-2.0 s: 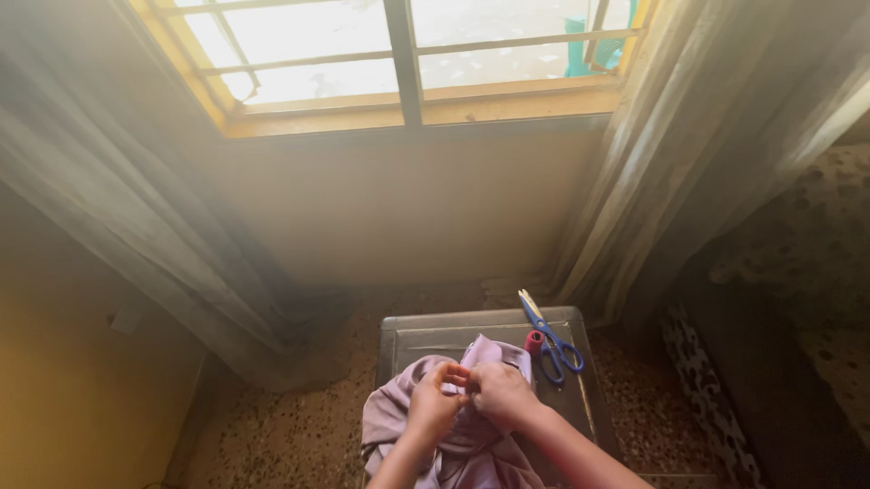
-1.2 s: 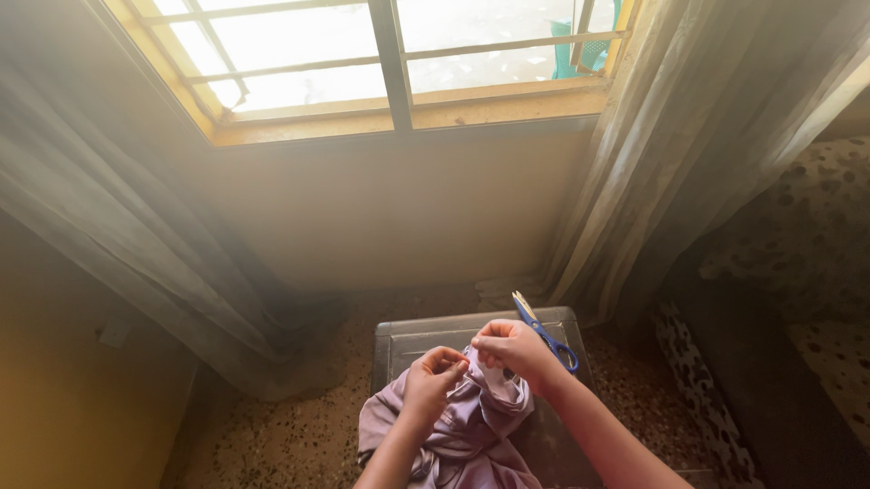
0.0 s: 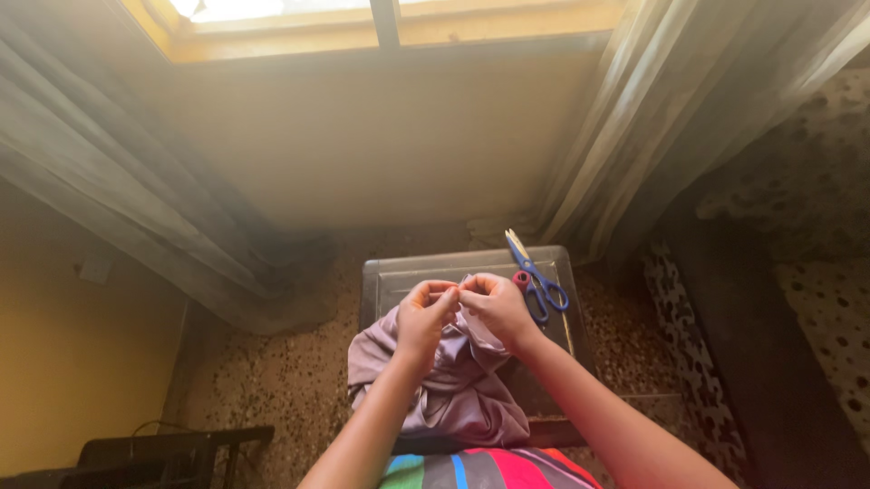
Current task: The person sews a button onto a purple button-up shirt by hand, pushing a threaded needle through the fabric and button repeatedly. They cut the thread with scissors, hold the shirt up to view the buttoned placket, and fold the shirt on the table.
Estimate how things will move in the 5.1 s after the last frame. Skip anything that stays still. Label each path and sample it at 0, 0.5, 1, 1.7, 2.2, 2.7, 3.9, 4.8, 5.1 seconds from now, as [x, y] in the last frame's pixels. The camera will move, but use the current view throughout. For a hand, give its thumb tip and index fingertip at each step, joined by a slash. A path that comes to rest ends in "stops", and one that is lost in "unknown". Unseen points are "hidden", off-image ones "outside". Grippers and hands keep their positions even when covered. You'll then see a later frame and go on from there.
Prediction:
left hand: [452, 290]/[454, 287] [451, 287]/[451, 289] [460, 291]/[461, 289] [449, 299]/[451, 299] [463, 344]/[460, 333] [455, 339]/[453, 330] [457, 330]/[452, 329] [443, 336]/[447, 336] [447, 337]/[447, 337]
right hand: [460, 293]/[460, 296] [465, 291]/[464, 293] [455, 304]/[457, 299] [464, 330]/[466, 327] [465, 333]/[465, 329] [465, 328]/[463, 327] [459, 343]/[458, 343] [456, 331]/[456, 329] [452, 331]/[455, 332]

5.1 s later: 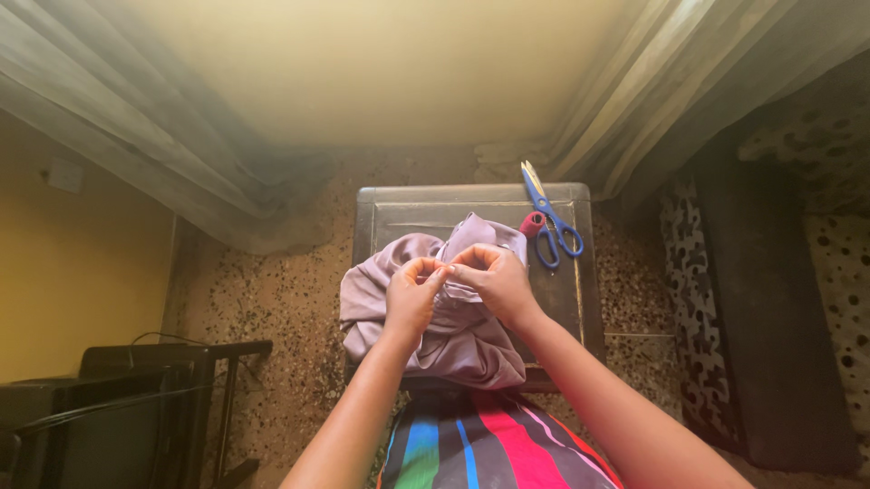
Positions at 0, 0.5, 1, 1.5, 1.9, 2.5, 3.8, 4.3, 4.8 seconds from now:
left hand: [446, 272]/[446, 272] [440, 268]/[441, 265] [442, 267]/[442, 264] [444, 268]/[446, 266] [446, 270]/[450, 272] [446, 266]/[444, 265] [415, 257]/[421, 264] [445, 241]/[448, 236] [469, 261]/[452, 239]
right hand: [452, 268]/[454, 269] [457, 273]/[456, 278] [457, 270]/[455, 267] [460, 267]/[458, 267] [464, 260]/[459, 263] [461, 268]/[463, 268] [480, 250]/[479, 248] [495, 244]/[493, 241] [511, 243]/[506, 240]

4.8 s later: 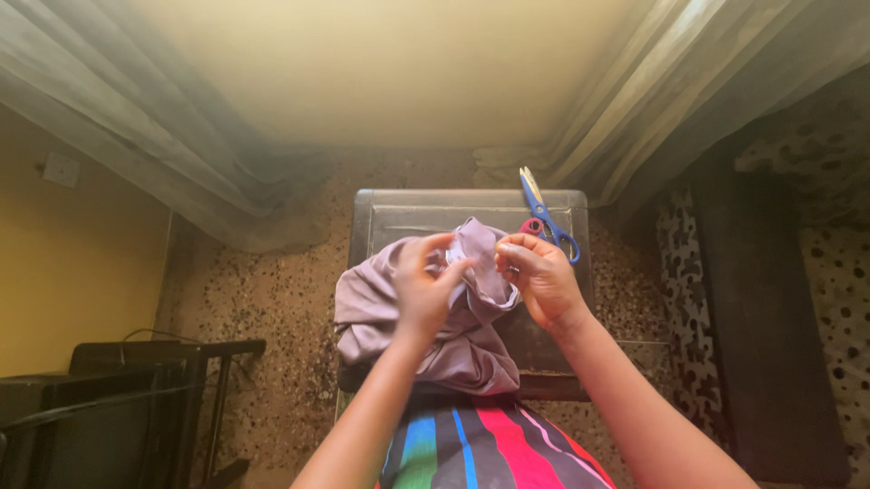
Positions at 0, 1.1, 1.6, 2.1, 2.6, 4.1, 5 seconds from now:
left hand: [465, 265]/[449, 243] [482, 238]/[486, 233] [416, 231]/[424, 230] [453, 219]/[458, 219] [503, 254]/[490, 234] [449, 236]/[451, 242] [460, 235]/[458, 243]
right hand: [508, 248]/[503, 245] [517, 240]/[510, 240] [556, 219]/[549, 215] [513, 233]/[512, 234] [511, 212]/[510, 213] [480, 269]/[484, 250] [475, 265]/[477, 259]

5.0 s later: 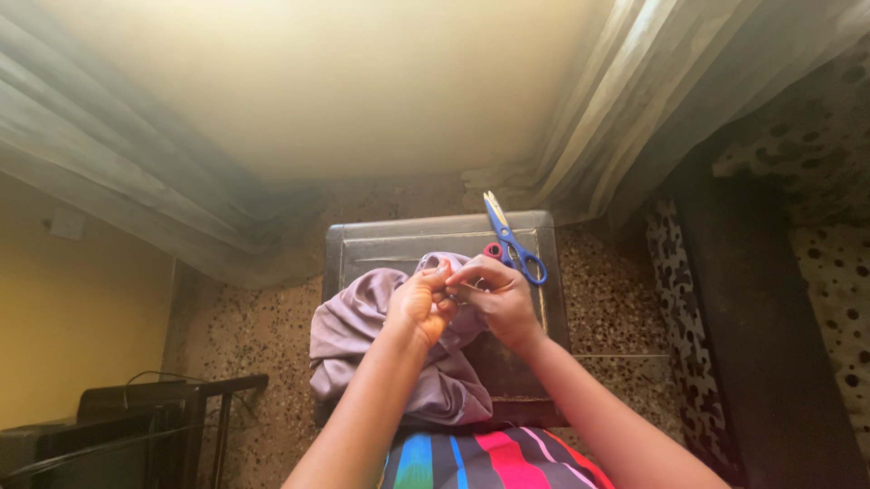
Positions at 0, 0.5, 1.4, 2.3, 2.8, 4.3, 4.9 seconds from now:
left hand: [443, 260]/[442, 269] [449, 266]/[444, 275] [443, 288]/[441, 289] [434, 281]/[433, 284] [422, 274]/[421, 273] [438, 299]/[441, 294] [447, 302]/[442, 302]
right hand: [453, 291]/[454, 285] [469, 269]/[467, 272] [471, 273]/[468, 277] [466, 285]/[462, 303] [476, 269]/[469, 268] [450, 298]/[439, 303] [453, 289]/[453, 297]

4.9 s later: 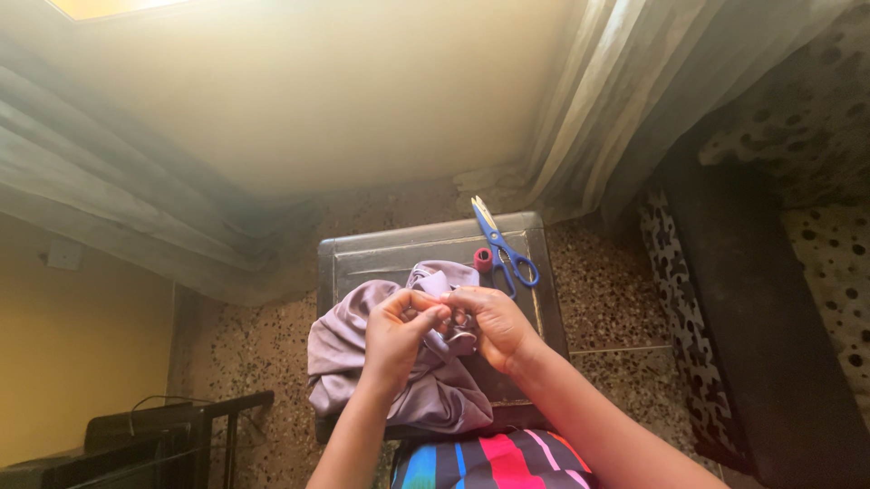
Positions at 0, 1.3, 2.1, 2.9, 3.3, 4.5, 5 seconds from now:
left hand: [443, 309]/[438, 309] [420, 300]/[412, 304] [420, 299]/[422, 299] [404, 282]/[404, 287] [390, 267]/[393, 267] [401, 249]/[403, 261] [382, 240]/[392, 241]
right hand: [448, 295]/[449, 304] [433, 315]/[425, 308] [436, 318]/[437, 311] [499, 259]/[494, 268] [518, 232]/[517, 243] [500, 236]/[503, 246] [495, 232]/[497, 243]

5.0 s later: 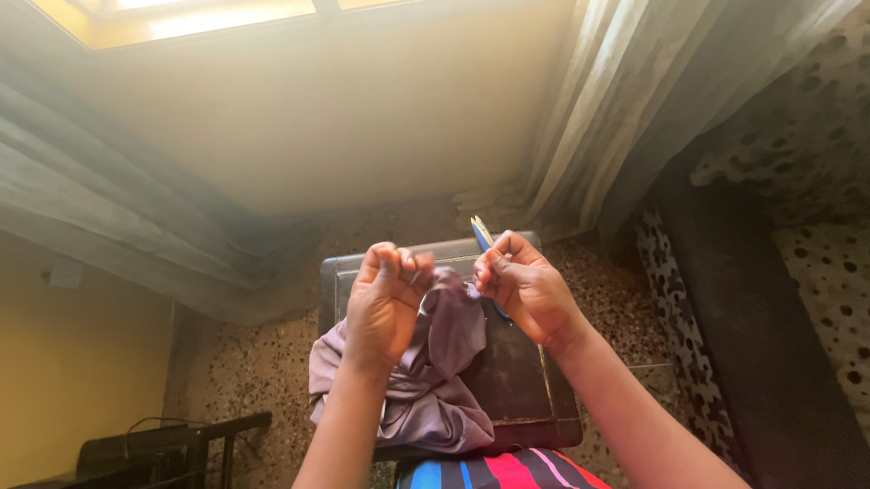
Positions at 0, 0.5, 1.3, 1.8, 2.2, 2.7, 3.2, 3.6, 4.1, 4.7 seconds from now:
left hand: [384, 259]/[394, 260] [429, 273]/[431, 258] [445, 282]/[443, 257] [427, 269]/[429, 262] [418, 267]/[419, 262] [417, 270]/[417, 265] [420, 273]/[419, 268] [417, 278]/[416, 279] [422, 281]/[420, 280] [427, 287]/[427, 284]
right hand: [495, 251]/[496, 261] [488, 243]/[485, 253] [462, 253]/[466, 261] [448, 251]/[449, 251] [437, 286]/[435, 275] [439, 282]/[439, 283] [431, 292]/[433, 288] [437, 291]/[443, 279] [446, 292]/[435, 286] [438, 306]/[437, 298]

